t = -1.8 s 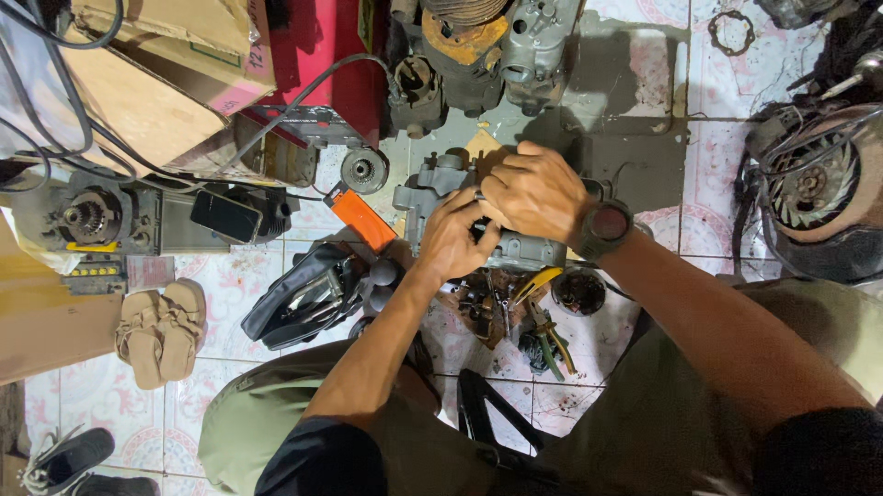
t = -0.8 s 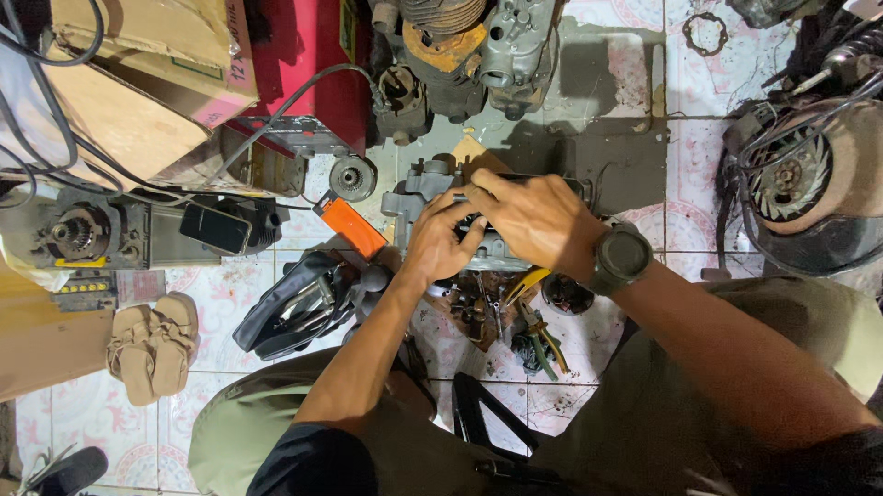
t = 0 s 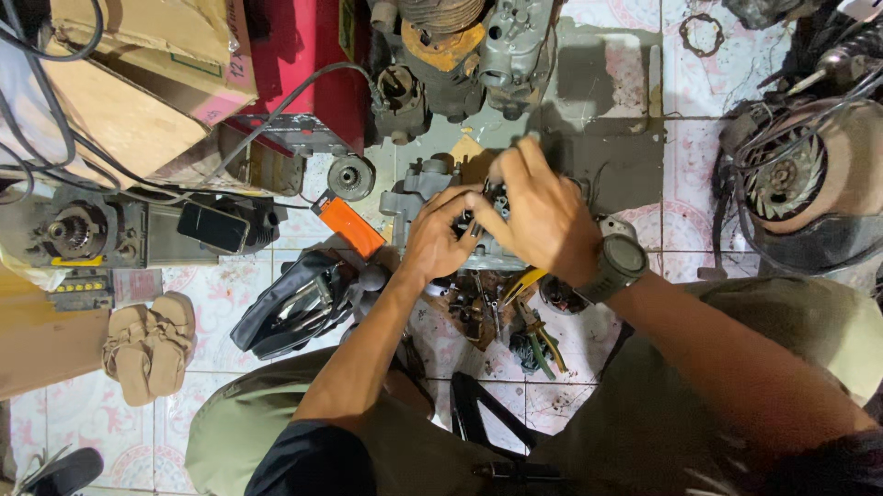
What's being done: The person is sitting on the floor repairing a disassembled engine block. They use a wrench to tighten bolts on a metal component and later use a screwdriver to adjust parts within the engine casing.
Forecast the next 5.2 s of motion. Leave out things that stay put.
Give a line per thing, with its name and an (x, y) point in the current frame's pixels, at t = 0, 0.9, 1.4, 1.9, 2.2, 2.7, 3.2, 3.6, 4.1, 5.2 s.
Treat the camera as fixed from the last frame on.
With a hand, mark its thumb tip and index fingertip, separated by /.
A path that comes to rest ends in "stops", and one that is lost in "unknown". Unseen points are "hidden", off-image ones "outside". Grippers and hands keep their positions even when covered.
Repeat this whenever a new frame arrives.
metal T-handle socket wrench: (481, 207) (481, 196) (481, 202) (494, 197) (495, 193) (482, 195) (481, 204) (485, 198) (486, 200) (495, 191)
right hand: (474, 203)/(497, 181) (490, 219)/(490, 204) (509, 209)/(478, 206) (469, 201)/(518, 220) (478, 221)/(507, 213) (506, 214)/(481, 192) (503, 190)/(477, 173) (470, 202)/(508, 201) (496, 218)/(489, 202) (491, 222)/(509, 189)

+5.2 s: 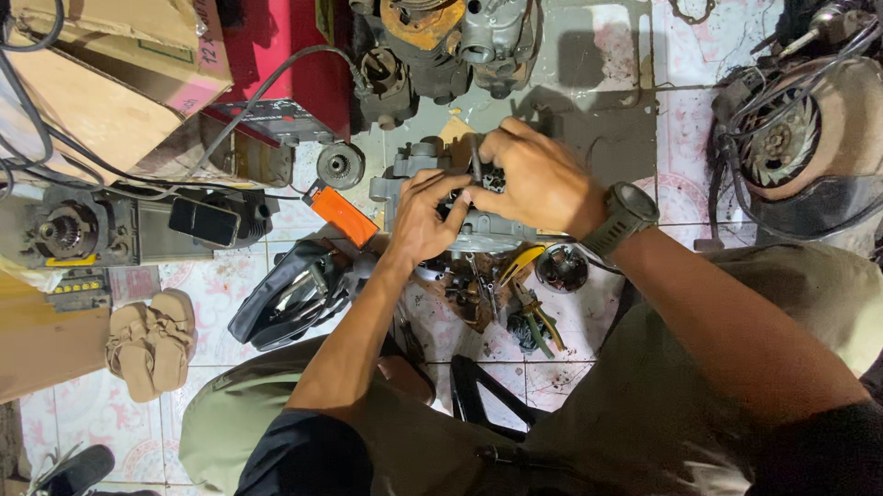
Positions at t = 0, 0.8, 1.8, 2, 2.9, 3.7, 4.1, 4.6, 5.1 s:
right hand: (473, 199)/(490, 164) (485, 178)/(466, 192) (482, 188)/(474, 192) (473, 178)/(487, 170) (499, 159)/(467, 131) (517, 194)/(509, 191) (516, 214)/(504, 200) (512, 223)/(497, 198) (512, 217)/(496, 201)

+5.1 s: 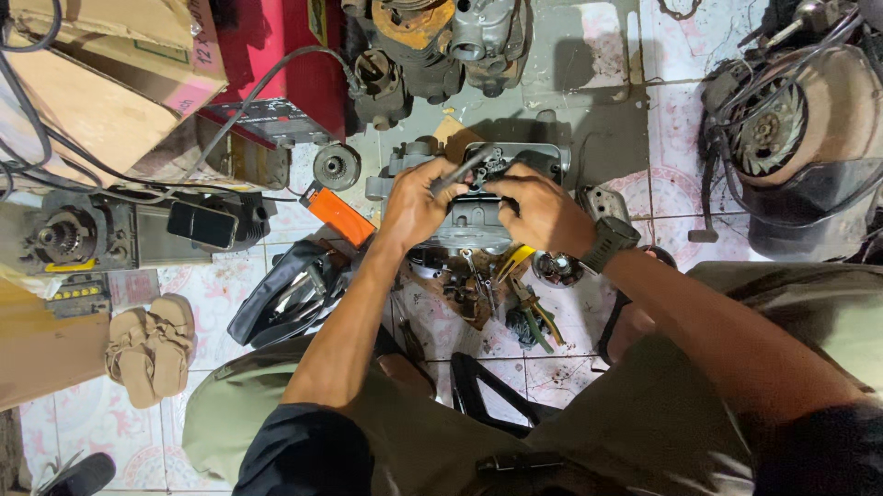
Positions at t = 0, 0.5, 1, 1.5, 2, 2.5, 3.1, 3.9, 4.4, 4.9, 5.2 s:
left hand: (467, 188)/(467, 182) (463, 184)/(470, 174) (465, 187)/(461, 180) (467, 187)/(455, 179) (467, 186)/(474, 169) (469, 184)/(461, 181) (476, 188)/(476, 172) (475, 185)/(465, 183) (478, 186)/(457, 182) (453, 193)/(455, 182) (443, 199)/(457, 180)
right hand: (505, 208)/(489, 194) (500, 209)/(496, 203) (500, 207)/(488, 196) (503, 211)/(491, 199) (508, 208)/(495, 198) (507, 207)/(491, 200) (508, 213)/(498, 207) (509, 209)/(490, 201) (504, 213)/(492, 201) (441, 207)/(480, 163) (444, 202)/(483, 163)

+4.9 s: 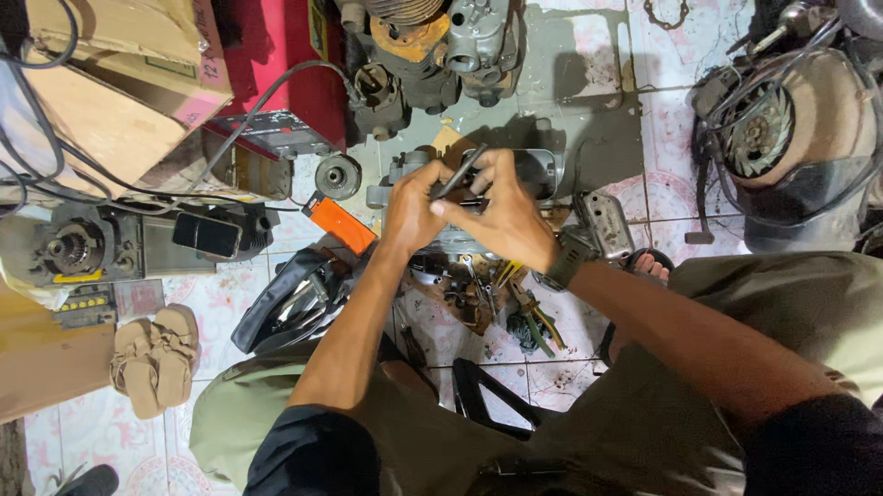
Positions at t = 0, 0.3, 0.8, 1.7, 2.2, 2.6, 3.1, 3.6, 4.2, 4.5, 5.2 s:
left hand: (451, 198)/(453, 186) (442, 204)/(455, 184) (451, 194)/(463, 182) (447, 194)/(451, 190) (452, 190)/(459, 178) (459, 188)/(464, 178) (455, 196)/(463, 183) (455, 189)/(467, 174) (453, 187)/(462, 183) (454, 189)/(467, 177) (458, 193)/(470, 180)
right hand: (440, 210)/(477, 167) (443, 206)/(480, 167) (468, 196)/(452, 157) (452, 183)/(454, 180) (457, 196)/(462, 168) (474, 185)/(460, 176) (468, 175)/(454, 181) (466, 190)/(459, 166) (454, 188)/(446, 138) (474, 173)/(446, 167) (454, 186)/(461, 138)

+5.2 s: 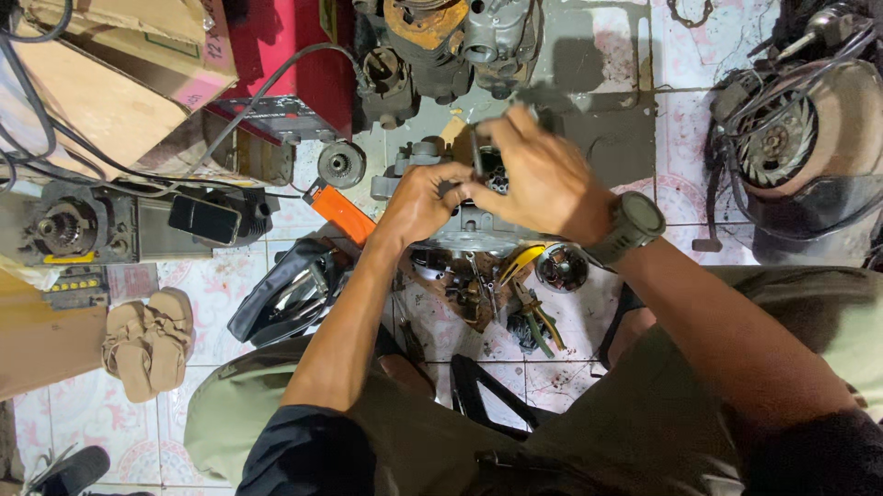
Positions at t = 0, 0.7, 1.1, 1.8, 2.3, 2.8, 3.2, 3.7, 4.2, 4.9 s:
metal T-handle socket wrench: (477, 163) (472, 171) (471, 174) (471, 171) (474, 178) (477, 172) (470, 180) (473, 174) (475, 171) (476, 158)
left hand: (472, 193)/(486, 179) (469, 186)/(487, 171) (473, 185)/(484, 175) (472, 189)/(480, 177) (475, 196)/(477, 187) (477, 196)/(469, 182) (468, 200)/(479, 191) (475, 194)/(478, 176) (468, 193)/(470, 180) (474, 185)/(469, 173)
right hand: (472, 188)/(482, 137) (484, 182)/(477, 196) (495, 187)/(465, 174) (492, 187)/(468, 169) (505, 170)/(478, 129) (472, 197)/(478, 172) (470, 193)/(471, 180) (465, 192)/(475, 177) (468, 193)/(461, 179) (471, 177)/(468, 164)

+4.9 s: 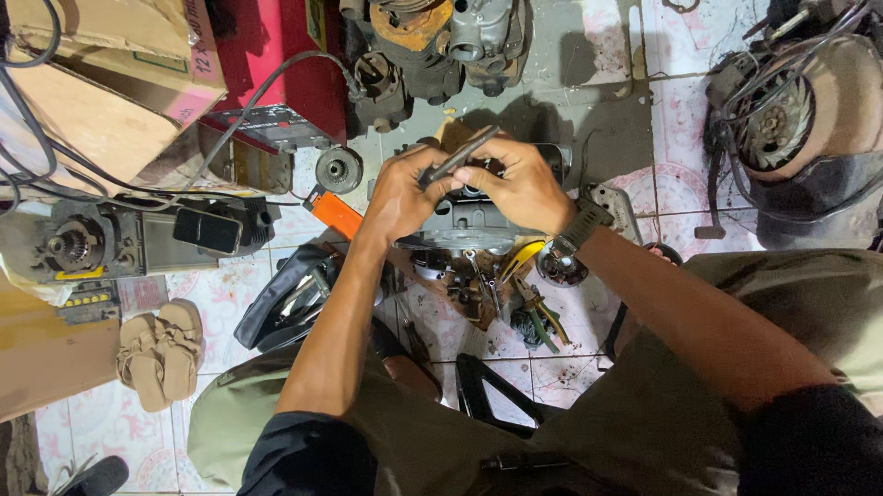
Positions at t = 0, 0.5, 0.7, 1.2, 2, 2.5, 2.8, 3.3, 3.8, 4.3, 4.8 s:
right hand: (458, 174)/(454, 160) (459, 176)/(448, 167) (458, 179)/(461, 156) (460, 183)/(451, 175) (465, 174)/(453, 173) (461, 180)/(448, 171) (456, 181)/(442, 168) (455, 186)/(460, 170) (455, 190)/(468, 176) (489, 178)/(478, 147) (493, 194)/(488, 163)

